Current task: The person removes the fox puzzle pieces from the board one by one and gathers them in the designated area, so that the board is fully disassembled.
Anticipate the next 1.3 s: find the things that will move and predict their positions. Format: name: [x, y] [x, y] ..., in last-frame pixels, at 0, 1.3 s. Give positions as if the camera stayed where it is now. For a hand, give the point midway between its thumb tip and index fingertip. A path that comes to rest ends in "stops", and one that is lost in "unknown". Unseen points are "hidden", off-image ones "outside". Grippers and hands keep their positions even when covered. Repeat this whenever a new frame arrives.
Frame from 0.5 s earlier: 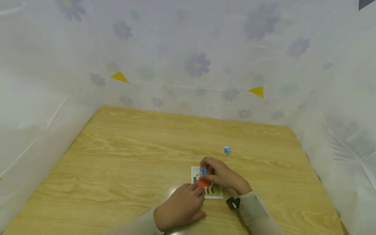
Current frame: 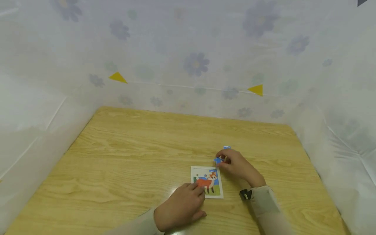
blue sky puzzle piece with fox ear: [219, 161] [239, 149]
right hand: [217, 162] [239, 150]

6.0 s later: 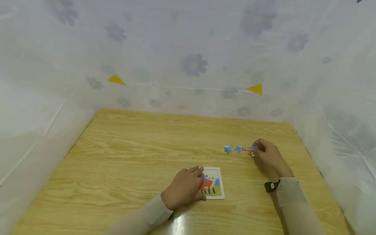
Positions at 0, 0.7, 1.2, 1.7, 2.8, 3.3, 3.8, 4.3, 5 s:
white square puzzle board: [208, 183] [208, 183] [208, 183] [208, 183] [208, 183] [207, 178] stops
left hand: [207, 188] [207, 189] [207, 188] [206, 189] [202, 182] [199, 177] stops
right hand: [254, 149] [253, 147] [252, 149] [245, 147] [214, 164] [204, 173] stops

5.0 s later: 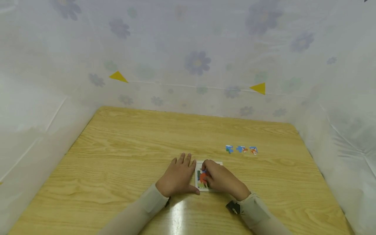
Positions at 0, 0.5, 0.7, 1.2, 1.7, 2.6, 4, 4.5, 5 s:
dark green and red puzzle piece: [202, 175] [202, 175] [203, 174] [207, 170] [216, 163] [228, 159] stops
right hand: [205, 174] [205, 174] [206, 174] [211, 168] [219, 160] [231, 156] [235, 157] [234, 157] [231, 158]

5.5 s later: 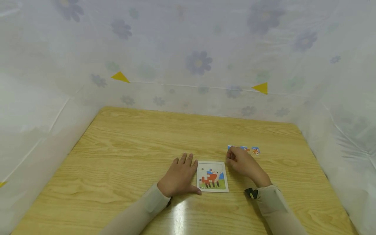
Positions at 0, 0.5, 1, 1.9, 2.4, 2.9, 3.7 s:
red and blue fox body puzzle piece: [211, 175] [211, 175] [210, 174] [210, 174] [210, 174] [211, 173] [222, 163]
right hand: [229, 160] [220, 166] [210, 172] [210, 175] [210, 173] [210, 173] [222, 161]

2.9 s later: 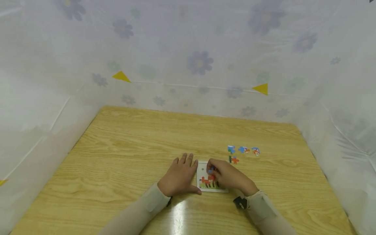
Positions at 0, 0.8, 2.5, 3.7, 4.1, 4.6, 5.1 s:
red and blue fox body puzzle piece: [211, 173] [222, 163] [247, 158] stops
right hand: [210, 173] [222, 161] [247, 155] [246, 157] [238, 158] [228, 162] [220, 168]

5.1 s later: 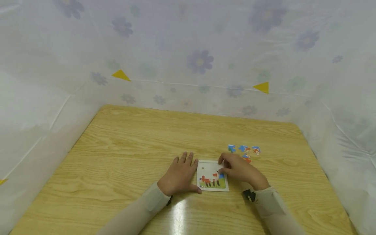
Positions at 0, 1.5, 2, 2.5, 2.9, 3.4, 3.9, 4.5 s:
white and blue fox chest puzzle piece: [219, 175] [220, 175] [220, 174] [220, 174] [226, 168] [248, 157] [258, 156] [261, 157]
right hand: [221, 168] [221, 175] [222, 174] [222, 173] [228, 169] [249, 159] [259, 158] [262, 158]

